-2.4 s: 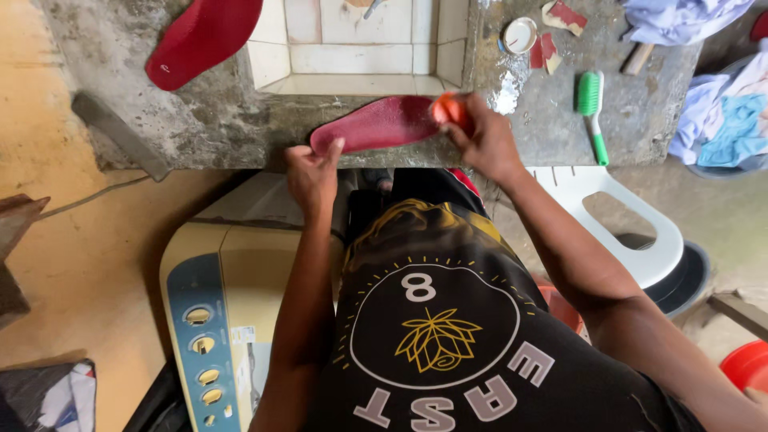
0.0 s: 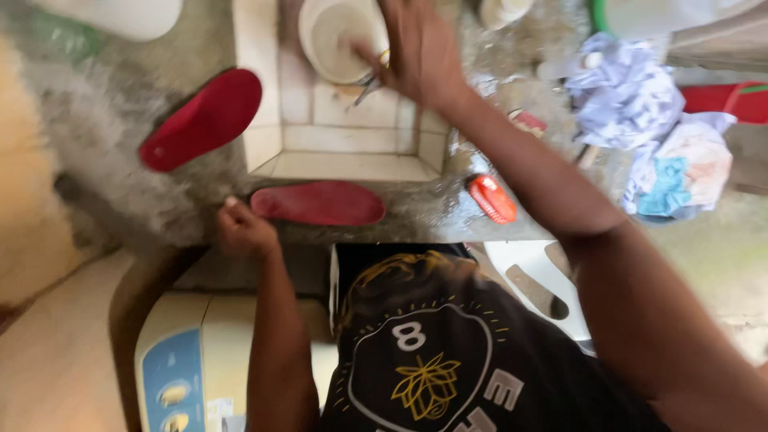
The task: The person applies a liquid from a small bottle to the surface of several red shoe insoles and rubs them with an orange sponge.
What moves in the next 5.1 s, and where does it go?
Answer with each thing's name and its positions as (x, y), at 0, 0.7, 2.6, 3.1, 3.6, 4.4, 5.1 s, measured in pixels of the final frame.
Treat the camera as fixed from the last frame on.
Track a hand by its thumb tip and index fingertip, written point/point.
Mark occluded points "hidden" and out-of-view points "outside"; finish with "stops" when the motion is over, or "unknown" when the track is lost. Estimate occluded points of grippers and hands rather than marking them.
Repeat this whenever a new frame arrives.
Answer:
small clear plastic bottle: (564, 67) (564, 67) (564, 67) (564, 67) (525, 72) (367, 218) (360, 212)
small white bottle cap: (592, 60) (592, 60) (592, 60) (592, 60) (551, 59) (347, 228) (339, 222)
left hand: (231, 198)/(240, 210) (239, 196)/(243, 206) (241, 191)/(246, 203) (246, 181)/(252, 196) (278, 195)/(277, 188) (359, 219)/(342, 224) (338, 214)/(329, 220)
right hand: (383, 76)/(396, 26) (355, 72)/(361, 64) unknown

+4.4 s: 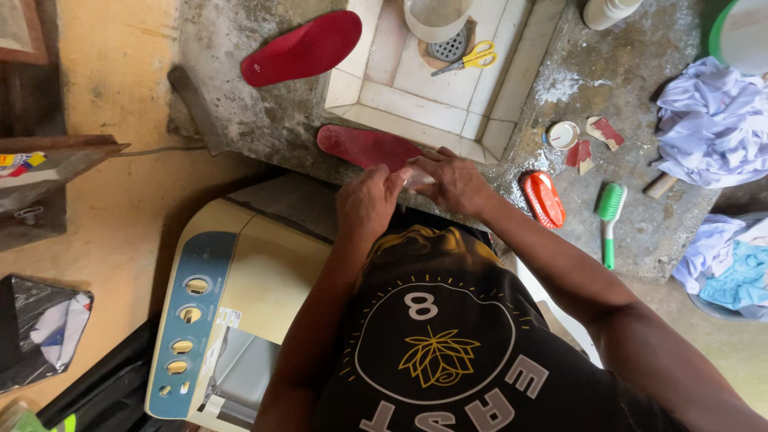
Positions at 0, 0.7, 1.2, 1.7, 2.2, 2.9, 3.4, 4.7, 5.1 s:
small clear plastic bottle: (415, 178) (410, 172) (404, 156) (389, 129) (372, 116) (358, 121) (351, 123) (437, 169) (433, 173)
small white bottle cap: (395, 179) (388, 173) (345, 174) (342, 197) (342, 197) (342, 195) (343, 193) (348, 178) (347, 176)
left hand: (408, 174)/(391, 175) (389, 166)/(379, 170) (343, 165)/(348, 179) (344, 193)/(340, 192) (347, 195)/(341, 192) (346, 192)/(342, 189) (349, 190)/(343, 186) (353, 180)/(350, 174) (352, 178)/(349, 172)
right hand: (411, 193)/(411, 163) (406, 189)/(411, 159) (414, 168)/(406, 144) (399, 137)/(388, 110) (384, 125)/(373, 96) (374, 124)/(356, 101) (369, 125)/(349, 104) (450, 173)/(440, 153) (447, 177)/(435, 158)

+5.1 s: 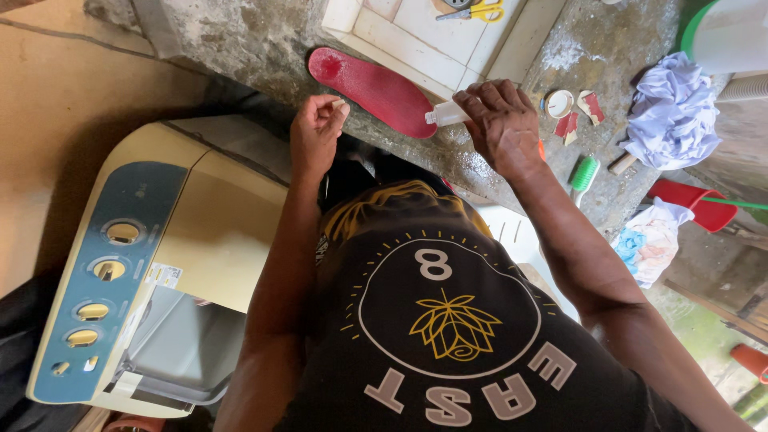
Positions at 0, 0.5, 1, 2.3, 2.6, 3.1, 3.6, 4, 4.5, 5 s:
red shoe insole: (372, 91) (372, 91) (372, 91) (372, 91) (372, 91) (372, 91) (368, 99) (365, 98) (364, 100) (341, 80)
red shoe insole: hidden hidden hidden outside outside (441, 116) (450, 165) stops
small clear plastic bottle: (449, 114) (447, 114) (449, 112) (506, 127) (516, 117) (590, 121) (538, 156) (486, 154) (474, 157) (473, 151)
left hand: (345, 108)/(339, 102) (339, 102)/(337, 101) (322, 90)/(328, 98) outside outside (459, 68)/(453, 81) (416, 152)/(415, 113) (390, 140)/(385, 131) (365, 124)/(365, 121) (341, 116)/(340, 95)
right hand: (463, 121)/(457, 96) (464, 120)/(457, 95) (464, 120)/(458, 95) (490, 139)/(510, 112) (499, 132)/(519, 104) (567, 131)/(592, 108) (538, 171)/(555, 143) (498, 167)/(501, 139) (488, 166)/(487, 139) (488, 160)/(486, 135)

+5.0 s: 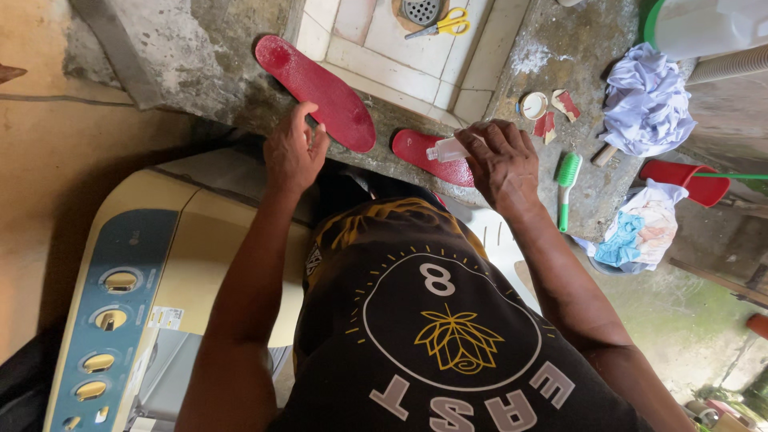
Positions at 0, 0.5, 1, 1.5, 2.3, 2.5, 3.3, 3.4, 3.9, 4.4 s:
small clear plastic bottle: (449, 150) (446, 150) (445, 147) (484, 164) (490, 183) (498, 186) (409, 189) (411, 175) (404, 175) (406, 167)
small white bottle cap: hidden hidden hidden (354, 144) (373, 146) (384, 144) (435, 172) (432, 155) (445, 159) (450, 153)
left hand: (318, 128)/(314, 108) (344, 144)/(344, 131) (350, 146)/(357, 149) (357, 141)/(366, 141) (379, 137)/(391, 139) (400, 144)/(407, 140) (465, 166)/(456, 163) (459, 158)/(453, 159) (480, 160)/(489, 144) (483, 151)/(483, 122)
right hand: (464, 157)/(459, 133) (463, 157)/(458, 134) (466, 161)/(460, 137) (503, 180)/(509, 154) (533, 201)/(541, 175) (520, 200)/(537, 180) (467, 205)/(478, 174) (473, 198)/(484, 165) (475, 196)/(477, 169) (484, 186)/(477, 159)

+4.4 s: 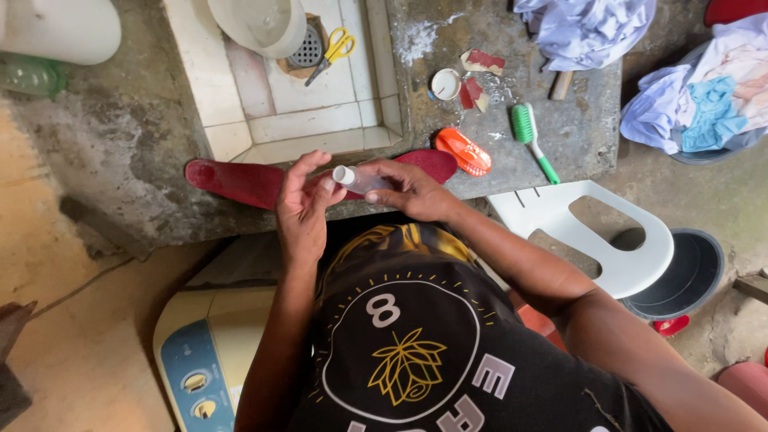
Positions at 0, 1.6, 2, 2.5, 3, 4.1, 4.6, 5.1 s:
red shoe insole: (414, 168) (414, 168) (414, 168) (414, 168) (395, 166) (385, 139) (365, 158) (371, 155)
orange scrub brush: (463, 151) (463, 151) (447, 137) hidden hidden (341, 154) (363, 165) (399, 144)
small clear plastic bottle: (365, 181) hidden outside outside outside hidden hidden hidden
small white bottle cap: (343, 175) hidden hidden outside outside hidden hidden hidden
left hand: (330, 178)/(320, 152) (327, 183)/(326, 189) (313, 188)/(309, 194) (291, 209)/(286, 212) (301, 194)/(280, 205) (315, 188)/(292, 199) (316, 187)/(294, 197) (321, 189)/(297, 202)
right hand: (366, 197)/(353, 174) (468, 64)/(474, 67) (441, 156)/(457, 142) unknown

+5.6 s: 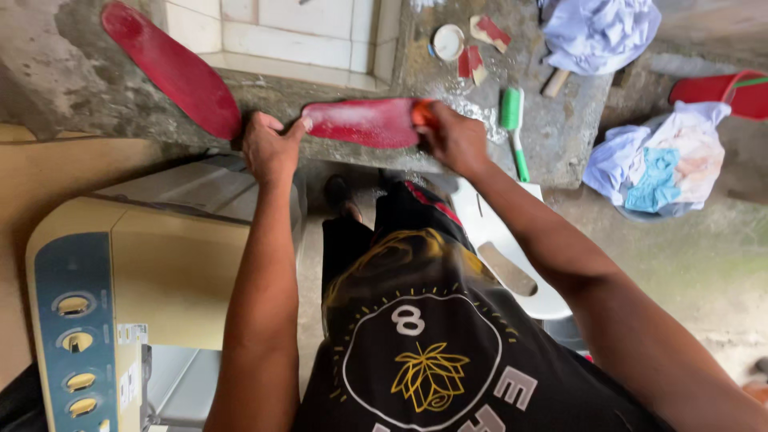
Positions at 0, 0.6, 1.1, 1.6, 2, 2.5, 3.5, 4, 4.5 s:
red shoe insole: (366, 122) (360, 121) (365, 119) (358, 122) (372, 129) (376, 132) (372, 126) (414, 111) (422, 105)
orange scrub brush: (421, 114) (400, 115) (421, 97) (388, 100) (407, 116) (410, 101) (356, 95) (326, 101) (314, 76)
left hand: (307, 122)/(274, 128) (301, 122)/(270, 125) (304, 120)/(273, 124) (305, 119)/(274, 124) (376, 127)/(356, 120) (383, 124)/(355, 114) (368, 122)/(347, 110) (339, 122)/(312, 115) (335, 117)/(305, 114)
right hand: (408, 131)/(413, 105) (388, 132)/(387, 106) (411, 96)/(421, 87) (389, 115)/(392, 89) (399, 127)/(410, 102) (404, 115)/(410, 91) (363, 112)/(365, 88) (334, 113)/(330, 86) (315, 95)/(324, 64)

